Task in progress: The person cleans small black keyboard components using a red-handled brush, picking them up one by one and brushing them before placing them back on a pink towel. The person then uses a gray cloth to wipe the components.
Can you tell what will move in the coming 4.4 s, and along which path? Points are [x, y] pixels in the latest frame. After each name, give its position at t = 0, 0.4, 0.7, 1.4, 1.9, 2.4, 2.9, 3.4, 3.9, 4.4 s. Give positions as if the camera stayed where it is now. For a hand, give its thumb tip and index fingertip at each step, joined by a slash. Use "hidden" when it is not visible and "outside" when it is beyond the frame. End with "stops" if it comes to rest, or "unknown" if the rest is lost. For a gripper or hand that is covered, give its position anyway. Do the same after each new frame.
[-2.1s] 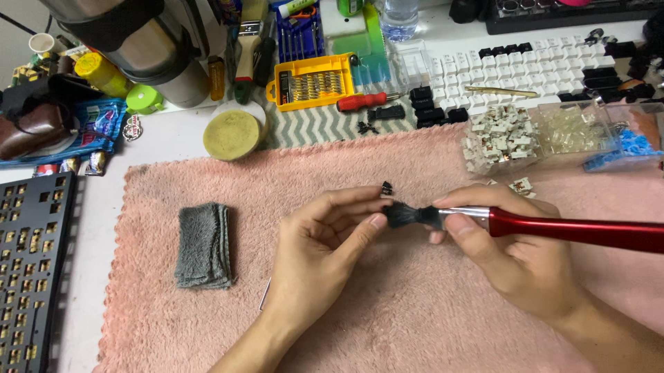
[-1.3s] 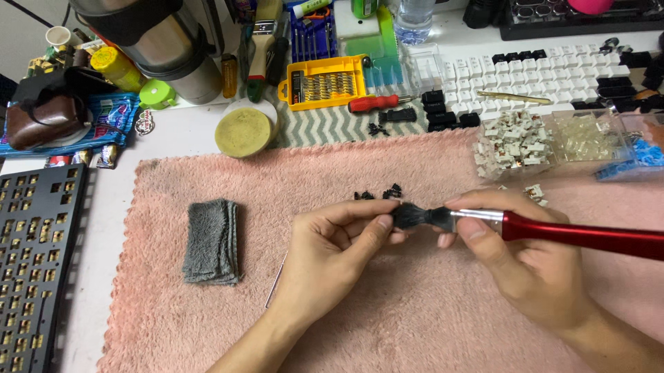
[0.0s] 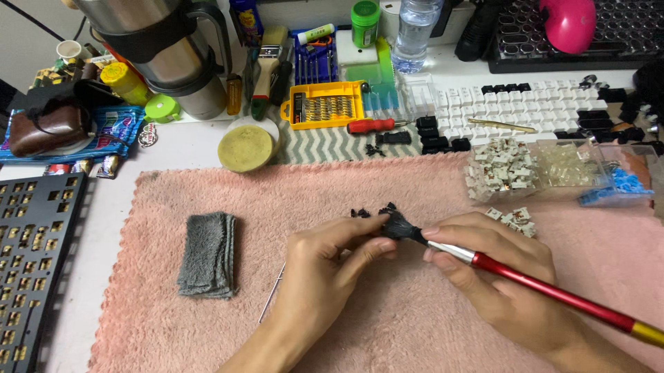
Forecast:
red-handled brush: [534, 284] [531, 290] [525, 283] [540, 241] [531, 249] [519, 225] [595, 219] [606, 221] [556, 240] [545, 251]
small black keyboard component: [383, 233] [383, 231] [384, 231] [388, 231] [366, 220] [327, 260] hidden hidden hidden hidden
small black keyboard component: hidden hidden hidden hidden hidden hidden hidden [409, 215] [407, 241] [401, 245]
left hand: [392, 247]/[392, 220] [390, 246]/[387, 224] [389, 245]/[390, 221] [387, 244]/[391, 221] [366, 228]/[371, 214] [332, 251]/[334, 252] [383, 223]/[378, 202] [413, 224]/[412, 214] [415, 259]/[403, 190] [397, 257]/[404, 191]
right hand: [436, 259]/[425, 238] [433, 262]/[422, 241] [433, 258]/[422, 236] [458, 232]/[439, 211] [449, 242]/[432, 230] [468, 210]/[456, 197] [501, 200]/[488, 186] [507, 198]/[493, 184] [470, 232]/[454, 223] [459, 242]/[445, 231]

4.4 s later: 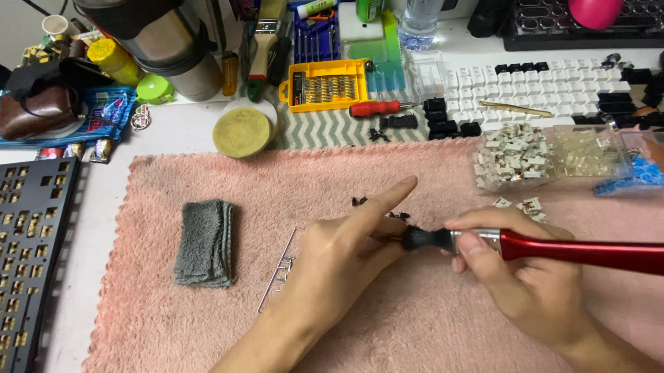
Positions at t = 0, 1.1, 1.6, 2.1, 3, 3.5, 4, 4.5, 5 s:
red-handled brush: [556, 250] [539, 310] [534, 298] [543, 289] [551, 278] [555, 284] [552, 277] [546, 268] [547, 251]
small black keyboard component: [404, 240] [401, 234] [391, 223] [394, 221] [394, 224] [390, 225] [390, 222] [374, 217] [322, 242]
left hand: [399, 251]/[409, 184] [403, 252]/[380, 159] [398, 239]/[376, 165] [402, 235]/[375, 158] [405, 238]/[378, 158] [396, 235]/[371, 156] [391, 230]/[364, 153] [375, 230]/[377, 192] [324, 236]/[328, 233]
right hand: [464, 237]/[450, 225] [441, 267]/[428, 237] [441, 263]/[428, 232] [447, 254]/[437, 227] [455, 247]/[443, 221] [457, 253]/[450, 224] [454, 242]/[446, 217] [448, 238]/[440, 216] [464, 223]/[457, 198]

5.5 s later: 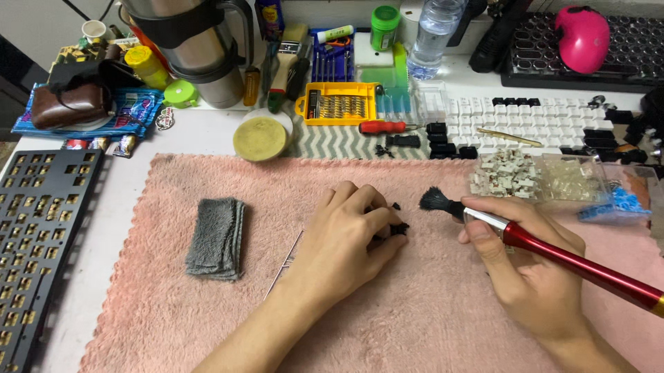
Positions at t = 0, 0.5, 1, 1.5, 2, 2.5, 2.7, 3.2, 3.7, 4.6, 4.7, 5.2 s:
red-handled brush: [562, 258] [561, 268] [559, 266] [552, 293] [546, 297] [550, 291] [547, 290] [541, 293] [549, 289] [546, 295] [546, 290] [547, 289]
small black keyboard component: [399, 229] [409, 219] [409, 223] [408, 225] [403, 222] [408, 219] [408, 219] [408, 223] [414, 225] [407, 218] [409, 218] [405, 221]
left hand: [405, 240]/[397, 223] [406, 226]/[407, 217] [406, 232]/[407, 221] [405, 236]/[412, 221] [399, 233]/[404, 218] [406, 228]/[403, 217] [408, 230]/[409, 218] [412, 237]/[412, 220] [412, 237]/[414, 222] [402, 226]/[404, 218] [405, 228]/[405, 223] [401, 234]/[401, 217]
right hand: [472, 224]/[468, 201] [474, 244]/[464, 221] [471, 243]/[459, 224] [452, 254]/[442, 234] [451, 253]/[443, 230] [458, 250]/[450, 223] [457, 247]/[449, 223] [453, 246]/[450, 218] [457, 240]/[453, 216] [458, 249]/[454, 228] [456, 246]/[450, 225] [455, 244]/[450, 221]

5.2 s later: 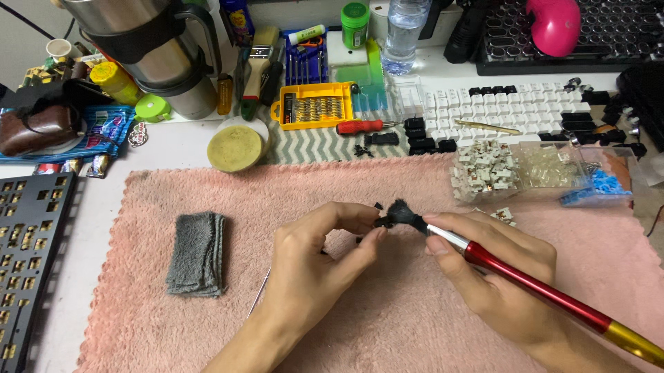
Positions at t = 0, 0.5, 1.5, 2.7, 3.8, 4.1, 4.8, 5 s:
red-handled brush: [525, 282] [522, 286] [526, 285] [537, 267] [538, 249] [527, 238] [523, 238] [504, 246]
small black keyboard component: [382, 223] [377, 224] [390, 225] [390, 234] [327, 245] [311, 247] hidden hidden
left hand: [379, 236]/[378, 219] [376, 236]/[373, 199] [388, 236]/[374, 191] [388, 240]/[389, 229] [341, 231]/[346, 200] [305, 245]/[313, 237] [313, 211]/[316, 208] [326, 211]/[321, 216]
right hand: [433, 242]/[427, 219] [432, 246]/[422, 227] [434, 244]/[423, 223] [452, 242]/[442, 228] [448, 229]/[437, 213] [455, 218]/[450, 205] [444, 229]/[435, 214] [421, 237]/[409, 225]

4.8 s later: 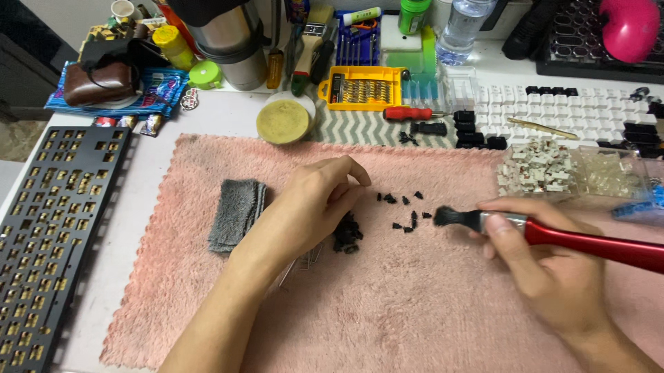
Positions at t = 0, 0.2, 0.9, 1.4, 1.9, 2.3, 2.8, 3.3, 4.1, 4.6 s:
red-handled brush: [581, 242] [558, 249] [557, 236] [579, 230] [606, 240] [608, 247] [614, 244] [597, 222] [615, 232] [599, 227]
small black keyboard component: hidden hidden hidden [425, 249] [434, 245] [444, 235] [446, 231] [448, 222] [442, 219] [447, 213]
left hand: [359, 191]/[362, 188] [373, 192]/[366, 197] [395, 239]/[391, 224] [414, 263]/[415, 242] [429, 250]/[427, 244] [438, 235]/[436, 233] [441, 237]/[437, 229] [444, 228]/[443, 225] [438, 225]/[442, 219] [446, 220]/[448, 218]
right hand: [492, 225]/[483, 209] [467, 229]/[454, 217] [474, 229]/[461, 224] [496, 220]/[479, 214] [519, 215]/[503, 214] [516, 224]/[495, 219] [508, 225]/[485, 221] [504, 215]/[480, 213] [519, 211]/[493, 200] [514, 211]/[485, 202]

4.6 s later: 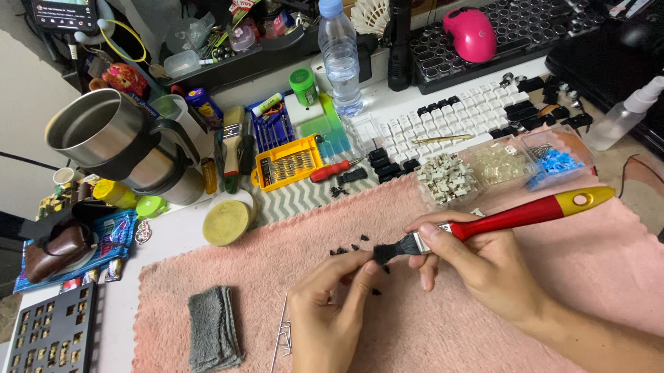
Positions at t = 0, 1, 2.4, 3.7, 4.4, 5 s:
red-handled brush: [496, 221] [501, 285] [504, 270] [502, 286] [496, 286] [496, 289]
small black keyboard component: [375, 258] [360, 258] hidden hidden hidden hidden
small black keyboard component: hidden hidden [377, 296] [361, 258] [362, 257] [355, 256]
left hand: [375, 265]/[378, 262] [358, 265]/[363, 258] [378, 303]/[381, 292] [361, 270]/[361, 257] [362, 270]/[365, 256] [353, 267]/[356, 258]
right hand: [429, 233]/[409, 231] [410, 274]/[392, 250] [419, 250]/[410, 226] [414, 268]/[401, 249] [408, 269]/[396, 248] [407, 283]/[392, 254]

